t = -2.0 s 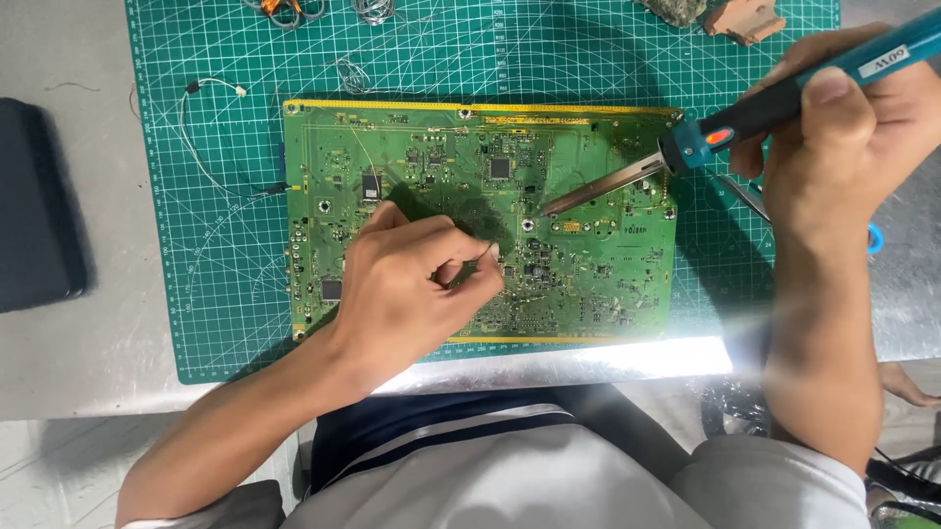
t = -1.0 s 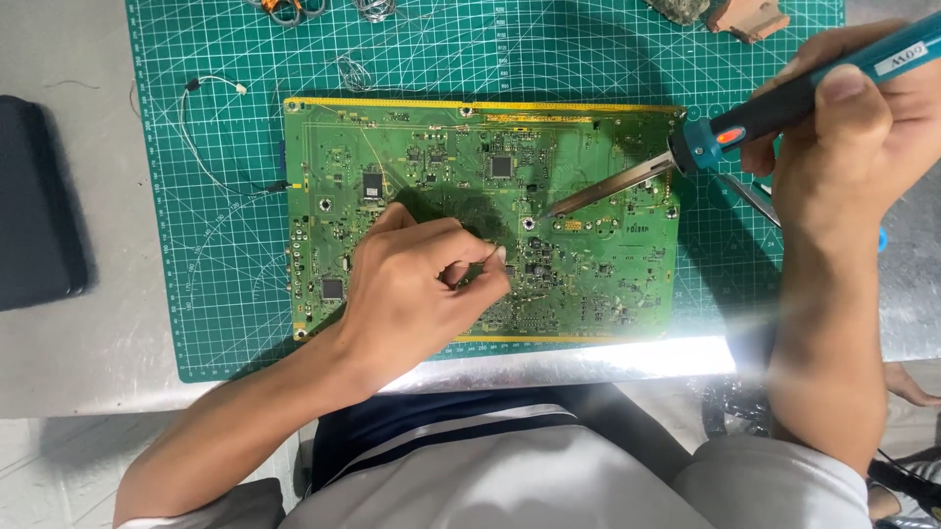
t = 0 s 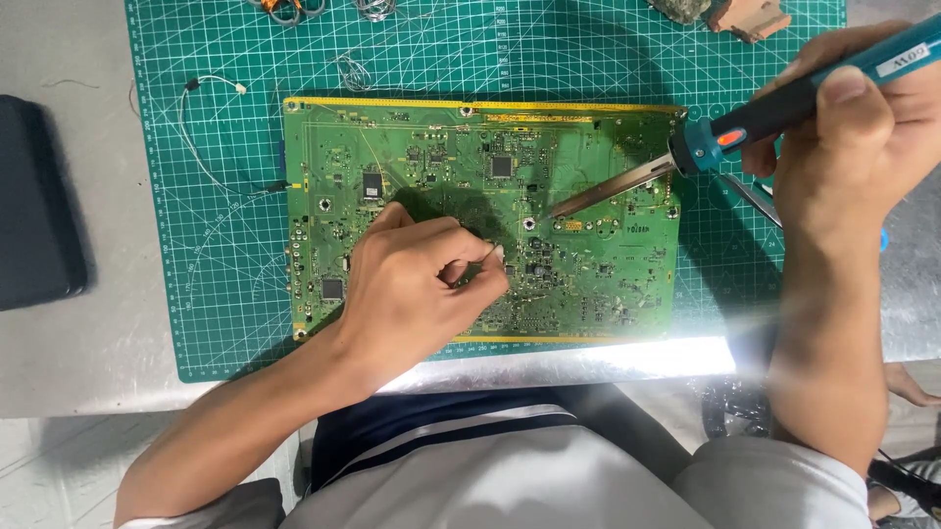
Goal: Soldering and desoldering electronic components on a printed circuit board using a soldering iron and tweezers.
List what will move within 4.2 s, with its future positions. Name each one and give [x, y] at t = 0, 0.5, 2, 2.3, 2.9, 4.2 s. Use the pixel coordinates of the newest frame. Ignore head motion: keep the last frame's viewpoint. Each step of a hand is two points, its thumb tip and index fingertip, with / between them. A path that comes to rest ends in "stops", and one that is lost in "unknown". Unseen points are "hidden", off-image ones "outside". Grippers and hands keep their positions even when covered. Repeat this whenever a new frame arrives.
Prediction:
left hand: [492, 248]/[475, 281] [492, 248]/[477, 276] [493, 253]/[481, 276] [494, 254]/[476, 285] [501, 259]/[484, 279] [485, 235]/[502, 235]

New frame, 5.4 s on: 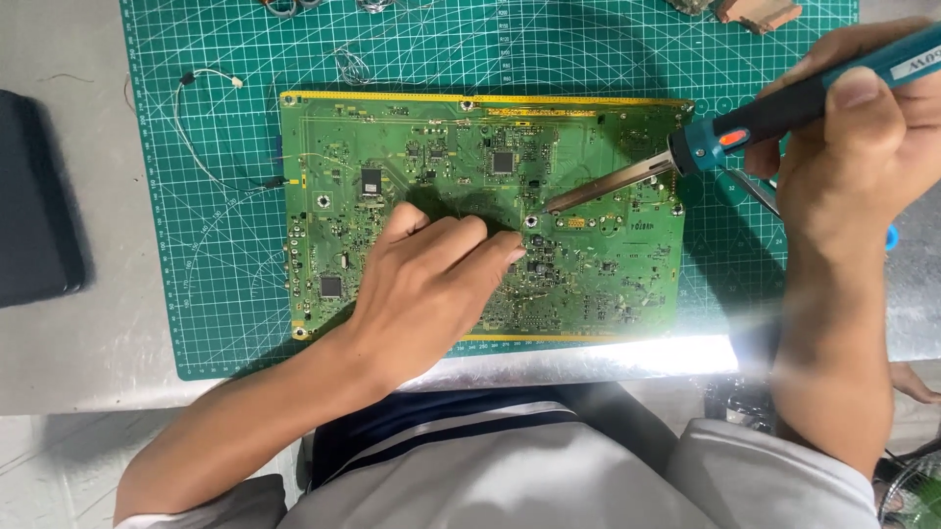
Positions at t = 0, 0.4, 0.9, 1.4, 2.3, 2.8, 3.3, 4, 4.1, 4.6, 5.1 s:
teal and black soldering iron: [747, 126] [739, 127] [744, 128] [741, 125] [744, 122] [746, 122] [743, 124] [730, 96] [727, 91] stops
left hand: [499, 242]/[509, 248] [499, 236]/[512, 250] [500, 240]/[512, 250] [516, 243]/[509, 249] [518, 245]/[505, 256] [518, 247]/[505, 258] stops
right hand: [842, 72]/[803, 65] [835, 69]/[798, 65] [841, 73]/[803, 65] [835, 69]/[798, 62] [838, 68]/[800, 61] [842, 68]/[805, 64] [837, 67]/[800, 59] [804, 42]/[761, 71] [799, 38]/[749, 79] [794, 35]/[741, 77] [784, 38]/[733, 72]

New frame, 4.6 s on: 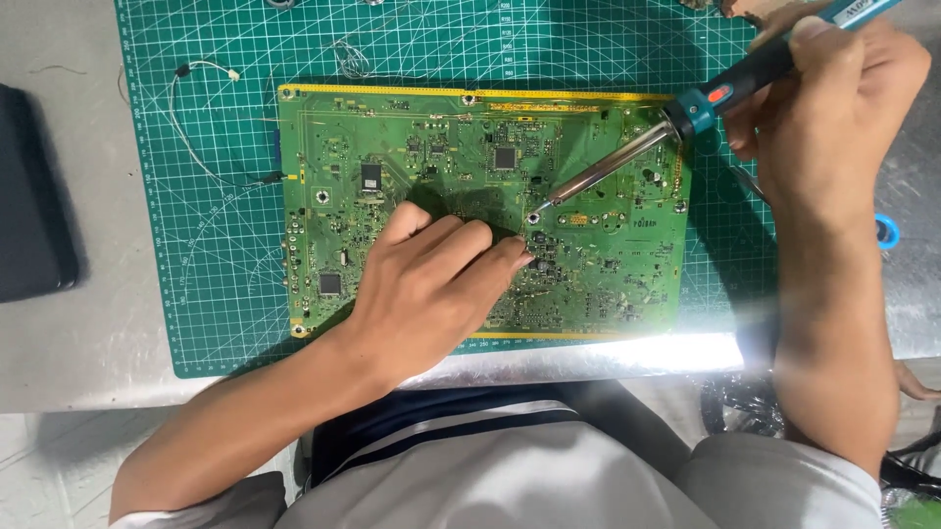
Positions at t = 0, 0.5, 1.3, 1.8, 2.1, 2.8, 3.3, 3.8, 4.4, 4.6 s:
thin copper wire: [394, 194] [394, 194] [389, 177] stops

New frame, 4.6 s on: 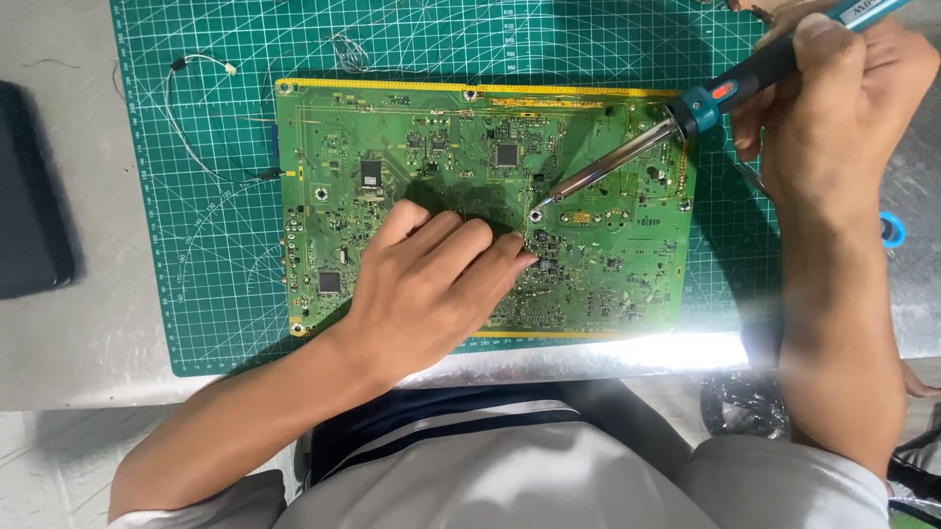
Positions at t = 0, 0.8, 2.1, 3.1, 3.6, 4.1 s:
teal and black soldering iron: [737, 81] [738, 81] [734, 82] [738, 79] [744, 76] outside
thin copper wire: [385, 175] [385, 179] [383, 181] [384, 210] [359, 201] [371, 180]
left hand: [534, 245]/[506, 249] [535, 246]/[507, 250] [538, 251]/[511, 249] [365, 221]/[361, 236] [247, 205]/[248, 229] [264, 218]/[271, 216]
right hand: [809, 28]/[750, 76] [811, 27]/[762, 75] [801, 31]/[754, 82] [809, 21]/[756, 73] [814, 26]/[763, 84] outside

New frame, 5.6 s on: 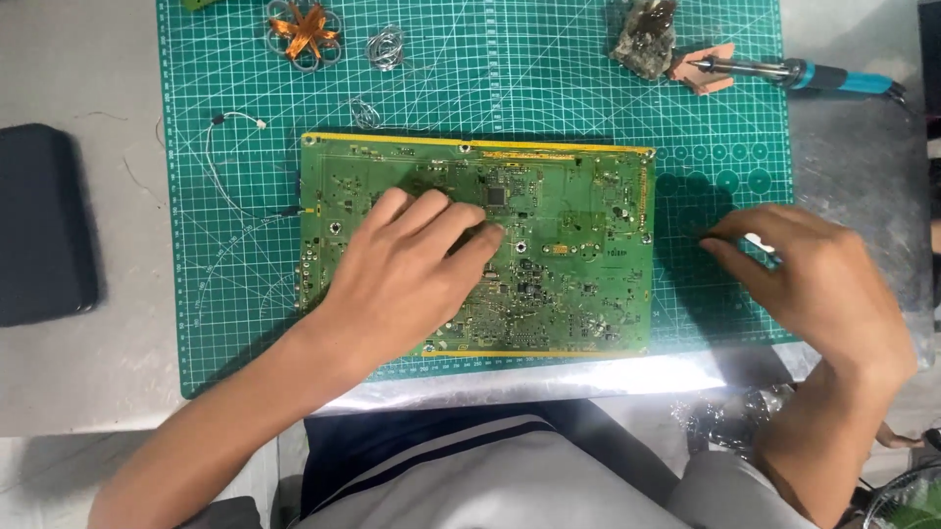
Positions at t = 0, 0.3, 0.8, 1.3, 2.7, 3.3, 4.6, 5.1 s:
thin copper wire: [419, 217] [425, 226] hidden hidden hidden [423, 240] [375, 228] [388, 227]
metal tweezers: [731, 245] [620, 258] [556, 257] [551, 256] [550, 255] [546, 255] [536, 261] [530, 266]
left hand: [458, 235]/[490, 230] [459, 248]/[487, 244] [458, 254]/[492, 251] [458, 248]/[492, 244] [462, 250]/[490, 248] [384, 248]/[393, 251] [285, 237]/[281, 236] [312, 239]/[322, 241]
right hand: [712, 253]/[715, 239] [626, 280]/[629, 259] [566, 276]/[565, 263] [559, 272]/[555, 261] [559, 269]/[554, 267] [554, 281]/[551, 265] [553, 281]/[551, 273] [549, 285]/[550, 276]

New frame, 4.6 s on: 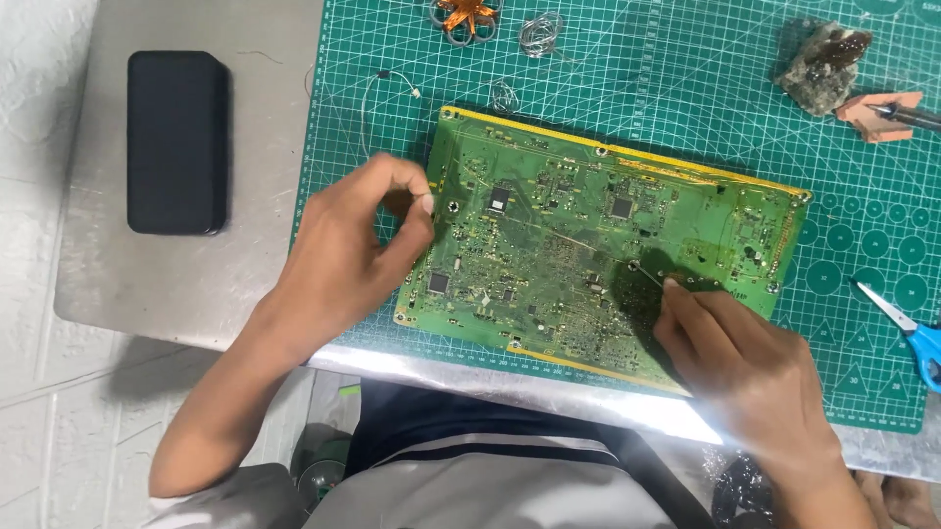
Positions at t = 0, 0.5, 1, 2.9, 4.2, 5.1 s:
thin copper wire: [515, 219] [516, 219] [514, 221] [505, 226] [472, 228] [581, 228]
metal tweezers: [669, 288] [667, 291] [669, 292] [822, 303] stops
blue-handled scissors: [913, 332] [913, 332] [913, 332] hidden [464, 234] outside
left hand: [426, 210]/[424, 208] [440, 215]/[447, 219] [439, 215]/[443, 215] [426, 216]/[432, 202] [417, 218]/[424, 210] [451, 183]/[456, 167]

